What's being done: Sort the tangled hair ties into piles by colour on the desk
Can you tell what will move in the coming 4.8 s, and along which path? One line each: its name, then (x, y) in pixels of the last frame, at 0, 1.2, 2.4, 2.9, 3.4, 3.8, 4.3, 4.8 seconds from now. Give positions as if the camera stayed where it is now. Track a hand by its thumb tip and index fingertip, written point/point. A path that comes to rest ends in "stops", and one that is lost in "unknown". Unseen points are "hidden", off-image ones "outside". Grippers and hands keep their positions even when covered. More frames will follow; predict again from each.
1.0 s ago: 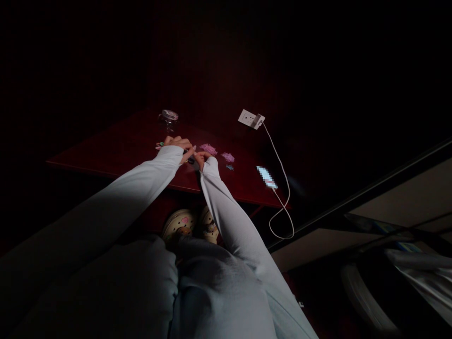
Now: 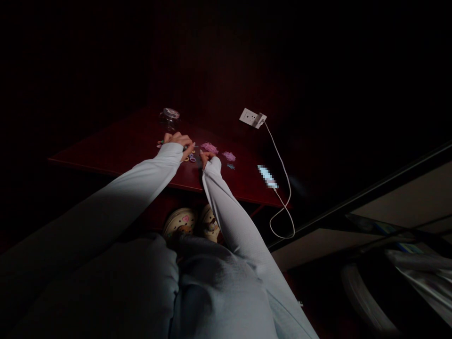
small blue hair tie: hidden (196, 149) (236, 166) hidden hidden hidden hidden hidden
left hand: (194, 144)/(191, 150) (194, 149)/(191, 154) (186, 134)/(188, 147) (147, 117)/(168, 131) (182, 130)/(186, 144) (193, 143)/(192, 150) (193, 146)/(192, 150) (193, 147)/(192, 152)

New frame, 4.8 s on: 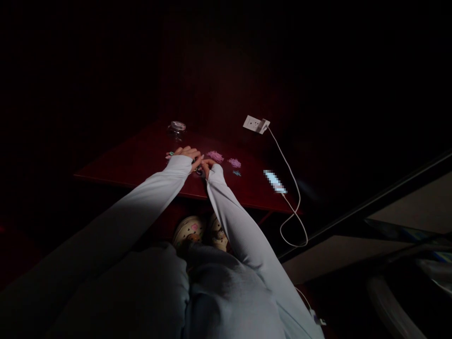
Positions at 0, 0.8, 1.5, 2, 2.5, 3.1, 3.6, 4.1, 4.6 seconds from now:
small blue hair tie: (203, 159) (205, 159) (239, 171) hidden hidden hidden hidden hidden hidden
left hand: (200, 157)/(199, 161) (201, 157)/(200, 163) (189, 143)/(194, 151) (177, 138)/(187, 147) (194, 147)/(195, 158) (200, 156)/(200, 162) (203, 161)/(202, 166) (200, 157)/(199, 161) (200, 158)/(200, 161)
right hand: (199, 158)/(199, 164) (203, 156)/(204, 166) (244, 167)/(243, 171) (190, 164)/(195, 163) (197, 164)/(198, 169) (205, 153)/(204, 161) (205, 153)/(206, 152) (207, 157)/(203, 165) (206, 157)/(203, 164)

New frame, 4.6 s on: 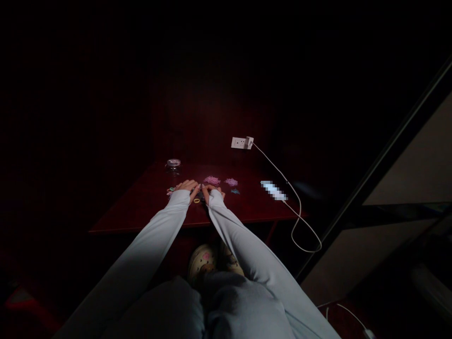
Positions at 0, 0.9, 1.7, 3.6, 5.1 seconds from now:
left hand: (197, 187)/(197, 190) (195, 186)/(196, 191) (189, 181)/(188, 188) (150, 176)/(166, 180) (175, 176)/(181, 181)
right hand: (202, 185)/(201, 191) (202, 187)/(200, 191) (213, 185)/(209, 189) (194, 195)/(194, 192) (187, 189)/(189, 192)

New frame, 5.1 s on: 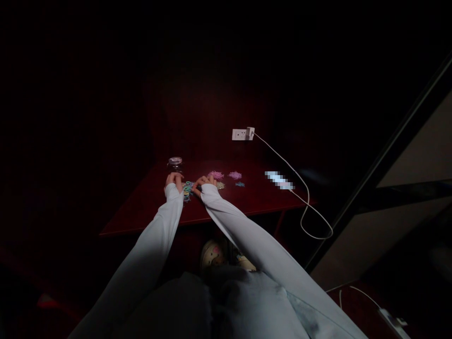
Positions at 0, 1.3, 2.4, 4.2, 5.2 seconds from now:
small blue hair tie: hidden (198, 181) (249, 174) hidden hidden
left hand: (177, 174)/(184, 179) (195, 181)/(196, 187) (196, 180)/(197, 188) unknown
right hand: (191, 187)/(193, 189) (197, 179)/(199, 187) (249, 171)/(246, 175) (189, 192)/(191, 193) (199, 182)/(199, 185)

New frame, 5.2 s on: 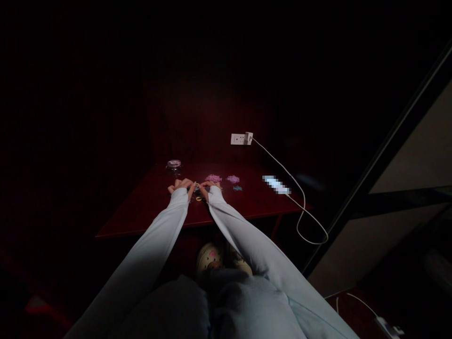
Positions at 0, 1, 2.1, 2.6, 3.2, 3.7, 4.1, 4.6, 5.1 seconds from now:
small blue hair tie: (196, 185) hidden (200, 186) (202, 186) (205, 187) (241, 185) hidden hidden hidden
left hand: (193, 182)/(194, 189) (188, 180)/(190, 186) (196, 186)/(196, 192) (189, 181)/(190, 189) (198, 187)/(199, 191) (193, 183)/(194, 189) (173, 176)/(183, 186) (174, 176)/(185, 186) (178, 176)/(187, 187)
right hand: (198, 185)/(197, 188) (196, 186)/(197, 191) (199, 187)/(200, 191) (206, 184)/(206, 189) (206, 186)/(205, 190) (243, 182)/(243, 185) (241, 183)/(242, 186) (200, 192)/(202, 189) (199, 190)/(199, 192)

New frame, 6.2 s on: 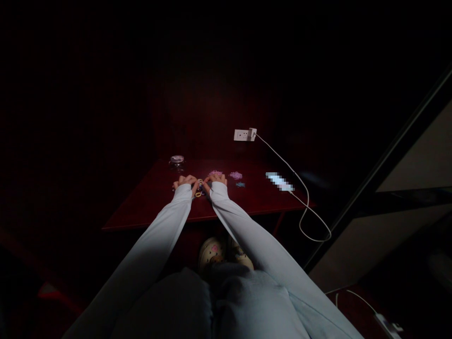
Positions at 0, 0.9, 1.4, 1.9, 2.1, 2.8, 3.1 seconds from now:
small blue hair tie: (201, 181) (202, 182) (202, 182) (203, 182) (204, 182) (206, 182) (242, 182)
right hand: (202, 180)/(203, 183) (202, 181)/(204, 185) (205, 183)/(205, 182) (207, 183)/(207, 184) (209, 182)/(209, 184) (208, 182)/(208, 184) (243, 177)/(242, 179)

